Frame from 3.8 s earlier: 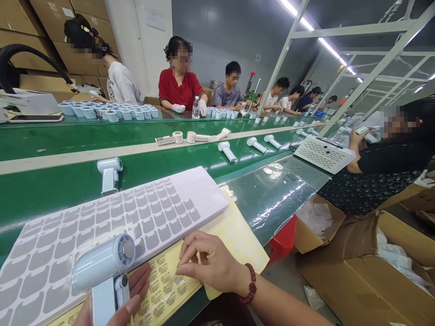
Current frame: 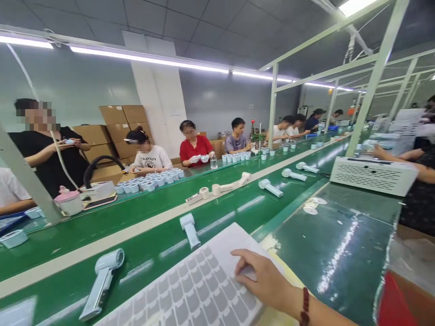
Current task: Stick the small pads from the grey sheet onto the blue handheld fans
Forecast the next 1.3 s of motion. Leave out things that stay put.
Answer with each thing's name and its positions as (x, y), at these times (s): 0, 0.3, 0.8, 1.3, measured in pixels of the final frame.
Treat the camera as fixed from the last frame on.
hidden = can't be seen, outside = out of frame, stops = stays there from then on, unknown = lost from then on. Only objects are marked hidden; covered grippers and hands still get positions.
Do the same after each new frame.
small grey adhesive pad: hidden (236, 285) outside outside

